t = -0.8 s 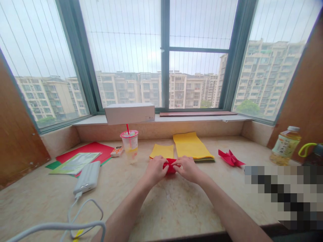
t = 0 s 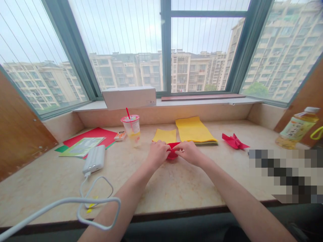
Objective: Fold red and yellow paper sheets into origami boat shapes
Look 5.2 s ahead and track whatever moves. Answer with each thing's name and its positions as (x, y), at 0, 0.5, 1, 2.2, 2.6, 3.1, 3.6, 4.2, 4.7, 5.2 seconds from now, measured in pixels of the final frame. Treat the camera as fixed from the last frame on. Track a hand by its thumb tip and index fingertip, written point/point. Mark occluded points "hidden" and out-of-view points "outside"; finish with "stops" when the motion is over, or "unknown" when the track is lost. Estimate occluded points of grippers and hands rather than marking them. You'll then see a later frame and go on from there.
red origami boat: (173, 151) (173, 154) (174, 155) (174, 154) (174, 155) (174, 152) (174, 151) (201, 123) (223, 131) (250, 139)
left hand: (170, 152)/(170, 153) (172, 151)/(172, 154) (172, 151)/(171, 154) (173, 150)/(173, 153) (173, 151)/(171, 155) (170, 149)/(169, 152) (169, 150)/(168, 154) (165, 142)/(168, 142) (151, 133)/(148, 124) (140, 135)/(124, 128)
right hand: (175, 152)/(172, 152) (176, 151)/(175, 152) (175, 152)/(175, 153) (176, 149)/(175, 152) (176, 149)/(176, 153) (177, 148)/(179, 152) (177, 149)/(178, 153) (207, 125)/(207, 127) unknown

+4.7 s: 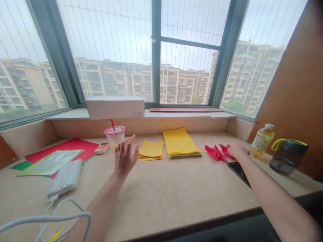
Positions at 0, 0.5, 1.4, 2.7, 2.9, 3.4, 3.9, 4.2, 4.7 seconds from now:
red origami boat: (206, 143) (229, 152) stops
plastic drink cup with red straw: (116, 140) (116, 143) (181, 183) (175, 186) (175, 185) (174, 186) (177, 183) (177, 184) (174, 185)
left hand: (137, 147)/(134, 137) (125, 148)/(108, 140) (171, 204)/(172, 173) (168, 203)/(166, 174) (166, 208)/(167, 173) (169, 203)/(167, 173) (166, 193)/(163, 170) (171, 200)/(163, 170) (170, 200)/(166, 172)

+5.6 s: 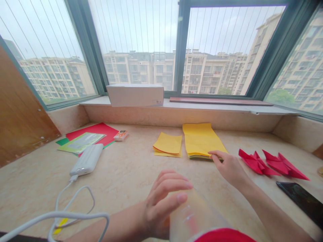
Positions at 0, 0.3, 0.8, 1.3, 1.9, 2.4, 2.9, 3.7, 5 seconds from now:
plastic drink cup with red straw: (199, 218) (199, 219) (198, 218) (205, 213) (196, 216) (194, 214) (145, 151) (126, 127) (127, 128)
left hand: (189, 236)/(189, 199) (191, 237)/(190, 197) (189, 231)/(190, 195) (195, 229)/(187, 188) (185, 225)/(182, 193) (179, 219)/(180, 191) unknown

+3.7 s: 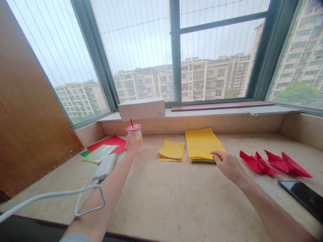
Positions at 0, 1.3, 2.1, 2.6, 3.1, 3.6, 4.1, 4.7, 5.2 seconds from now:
yellow square paper sheet: (172, 149) (172, 149) (175, 146) (195, 160) (195, 171) (188, 175) (183, 168) (180, 164) (181, 162)
left hand: (141, 139)/(132, 136) (158, 156)/(161, 157) (165, 153)/(166, 154) (174, 170)/(178, 171) (181, 162)/(183, 157) (176, 163)/(178, 160) (169, 158)/(172, 157) (172, 155)/(171, 153) (175, 159)/(173, 156)
right hand: (216, 155)/(211, 154) (217, 156)/(214, 155) (212, 157)/(209, 156) (208, 153)/(199, 156) (201, 159)/(196, 158) (202, 167)/(197, 163) (195, 160)/(192, 157) (195, 166)/(187, 162) (190, 166)/(189, 167)

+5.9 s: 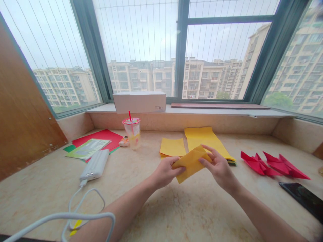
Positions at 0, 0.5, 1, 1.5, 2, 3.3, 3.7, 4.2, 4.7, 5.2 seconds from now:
yellow square paper sheet: (192, 163) (191, 169) (189, 169) (183, 161) (182, 166) (190, 175) (189, 177) (181, 171) (185, 173) (185, 178)
left hand: (186, 169)/(187, 167) (189, 175)/(190, 173) (193, 172)/(190, 177) (187, 161)/(185, 172) (186, 160)/(184, 169) (187, 162)/(189, 166) (190, 165)/(186, 158) (186, 160)/(185, 155) (193, 173)/(191, 163) (192, 183)/(194, 172)
right hand: (200, 158)/(201, 145) (197, 161)/(197, 158) (194, 163)/(192, 158) (187, 168)/(189, 175) (186, 171)/(188, 179) (195, 164)/(189, 154) (194, 166)/(187, 159) (197, 164)/(189, 159) (195, 164)/(192, 153) (195, 173)/(192, 170)

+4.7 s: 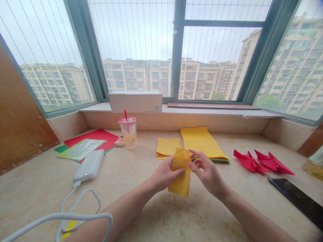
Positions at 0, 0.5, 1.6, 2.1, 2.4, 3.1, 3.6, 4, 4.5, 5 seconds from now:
yellow square paper sheet: (181, 172) (181, 177) (182, 175) (181, 172) (181, 170) (184, 169) (183, 170) (183, 168) (185, 164) (183, 168)
left hand: (188, 171)/(187, 162) (188, 181)/(189, 170) (181, 184)/(183, 183) (180, 177)/(181, 176) (179, 174)/(180, 175) (187, 177)/(187, 175) (190, 177)/(190, 174) (187, 174)/(187, 173) (185, 173)/(191, 172) (191, 169)/(189, 171)
right hand: (190, 163)/(188, 152) (190, 171)/(188, 169) (191, 181)/(186, 182) (192, 179)/(185, 176) (192, 181)/(184, 174) (190, 170)/(191, 156) (191, 166)/(194, 152) (191, 164)/(193, 151) (188, 165)/(195, 148) (192, 163)/(189, 152)

